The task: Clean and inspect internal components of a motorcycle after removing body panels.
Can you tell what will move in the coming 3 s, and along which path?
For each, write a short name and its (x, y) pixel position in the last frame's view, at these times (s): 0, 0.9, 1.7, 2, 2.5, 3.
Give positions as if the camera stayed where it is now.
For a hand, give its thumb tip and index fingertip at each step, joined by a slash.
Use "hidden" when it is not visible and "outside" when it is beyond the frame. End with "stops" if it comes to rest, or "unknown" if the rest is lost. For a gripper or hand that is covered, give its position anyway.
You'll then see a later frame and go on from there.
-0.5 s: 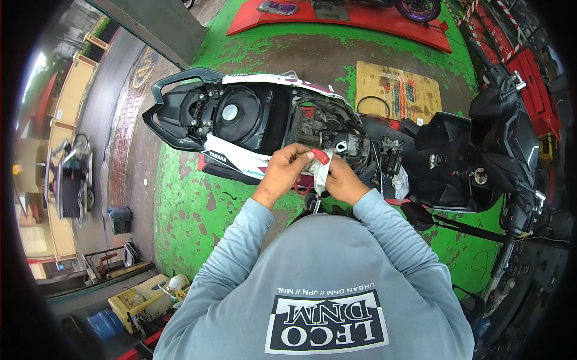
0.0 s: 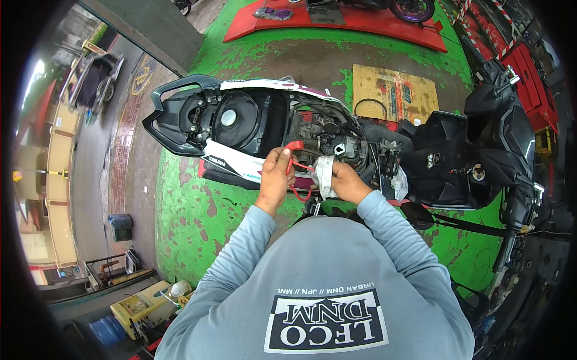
white cleaning rag: (325, 175) (354, 160) (321, 166) (326, 167) (337, 177) (353, 175)
red battery cable with terminal cap and connector: (296, 155) (295, 167) (298, 181) (304, 185) (318, 174) (311, 178)
left hand: (287, 151)/(294, 156) (299, 161)/(301, 159) (277, 174)/(299, 178) (307, 181)/(299, 188) (321, 182)/(319, 161) (310, 172)/(307, 172)
right hand: (323, 179)/(313, 170) (361, 155)/(358, 146) (315, 155)/(307, 154) (315, 155)/(307, 152) (342, 154)/(330, 166) (362, 165)/(360, 155)

